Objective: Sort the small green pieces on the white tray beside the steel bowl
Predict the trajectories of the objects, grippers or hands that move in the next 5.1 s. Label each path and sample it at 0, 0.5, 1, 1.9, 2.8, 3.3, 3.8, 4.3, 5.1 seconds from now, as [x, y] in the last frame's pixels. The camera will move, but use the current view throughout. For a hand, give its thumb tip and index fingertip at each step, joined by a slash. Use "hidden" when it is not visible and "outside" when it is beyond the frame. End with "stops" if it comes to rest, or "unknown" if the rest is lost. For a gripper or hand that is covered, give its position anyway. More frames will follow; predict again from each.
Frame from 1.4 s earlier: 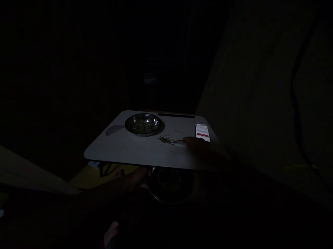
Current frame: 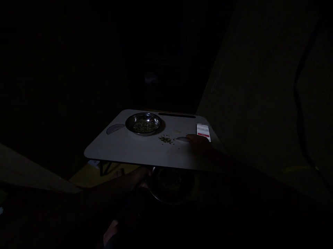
small knife: [184, 139] [182, 138] [183, 138] [184, 137] [182, 138] [181, 138] [179, 137] [178, 133] [177, 134]
right hand: [190, 141]/[186, 138] [189, 139]/[185, 137] [189, 140]/[186, 136] [190, 140]/[186, 137] [189, 140]/[184, 136] [188, 139]/[183, 137] [185, 138]/[181, 136] [183, 135]/[180, 134] [183, 136]/[179, 134]

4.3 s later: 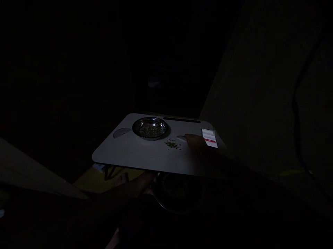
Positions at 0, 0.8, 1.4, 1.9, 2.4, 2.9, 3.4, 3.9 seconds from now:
small knife: [183, 138] [183, 139] [178, 139] [174, 136] [178, 134] [181, 136] [189, 142] [186, 146]
right hand: [188, 140]/[185, 138] [189, 141]/[184, 139] [183, 141]/[179, 139] [178, 139]/[177, 139] [181, 137]/[180, 137] [185, 138]/[184, 138] [197, 146]/[191, 141] [195, 149]/[189, 145]

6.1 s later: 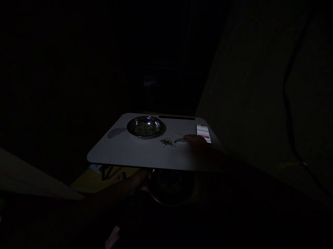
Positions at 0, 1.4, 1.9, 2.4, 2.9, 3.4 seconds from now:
small knife: [182, 140] [183, 148] [180, 150] [182, 148] [179, 148] [183, 152]
right hand: [189, 142]/[183, 139] [191, 149]/[185, 146] [187, 153]/[182, 150] [190, 151]/[185, 147] [188, 150]/[182, 147] [191, 154]/[185, 151]

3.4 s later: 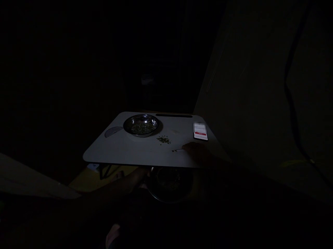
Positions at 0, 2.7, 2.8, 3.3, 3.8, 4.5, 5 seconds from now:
small knife: [180, 150] [177, 145] [176, 145] [174, 144] [177, 143] stops
right hand: [189, 151]/[182, 148] [182, 150]/[179, 145] [183, 150]/[179, 145] [179, 149]/[177, 145] [182, 149]/[179, 144] [184, 149]/[180, 144] [185, 148]/[182, 144]

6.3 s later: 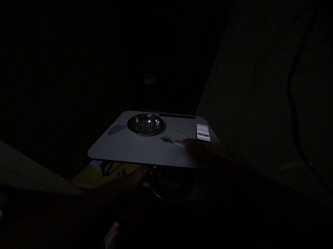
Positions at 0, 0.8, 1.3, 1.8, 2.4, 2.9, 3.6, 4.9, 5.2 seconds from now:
small knife: [181, 142] [179, 143] [178, 142] [178, 141] [179, 139] [178, 140] [177, 139] [178, 133] [181, 130]
right hand: [188, 146]/[183, 142] [186, 146]/[181, 142] [185, 146]/[181, 142] [184, 145]/[181, 141] [184, 143]/[181, 140] [184, 143]/[181, 141] [182, 143]/[179, 140] [183, 136]/[181, 135] [184, 132]/[184, 131]

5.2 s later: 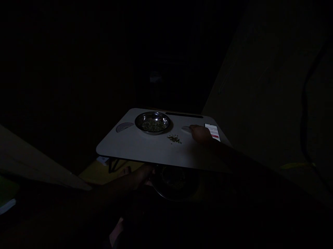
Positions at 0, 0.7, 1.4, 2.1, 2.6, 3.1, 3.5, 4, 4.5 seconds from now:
small knife: [188, 129] [189, 139] [187, 141] [187, 143] [182, 149] [178, 159] [175, 163] [185, 146] [178, 148]
small portion of green pieces: [178, 141] [178, 141] [178, 141] [179, 143] [179, 150] [176, 161] hidden hidden hidden
right hand: [192, 131]/[191, 130] [197, 141]/[192, 138] [195, 143]/[189, 140] [195, 145]/[189, 141] [189, 152]/[184, 149] [185, 164]/[179, 160] [183, 168]/[177, 164] [192, 150]/[187, 147] [185, 152]/[179, 149]

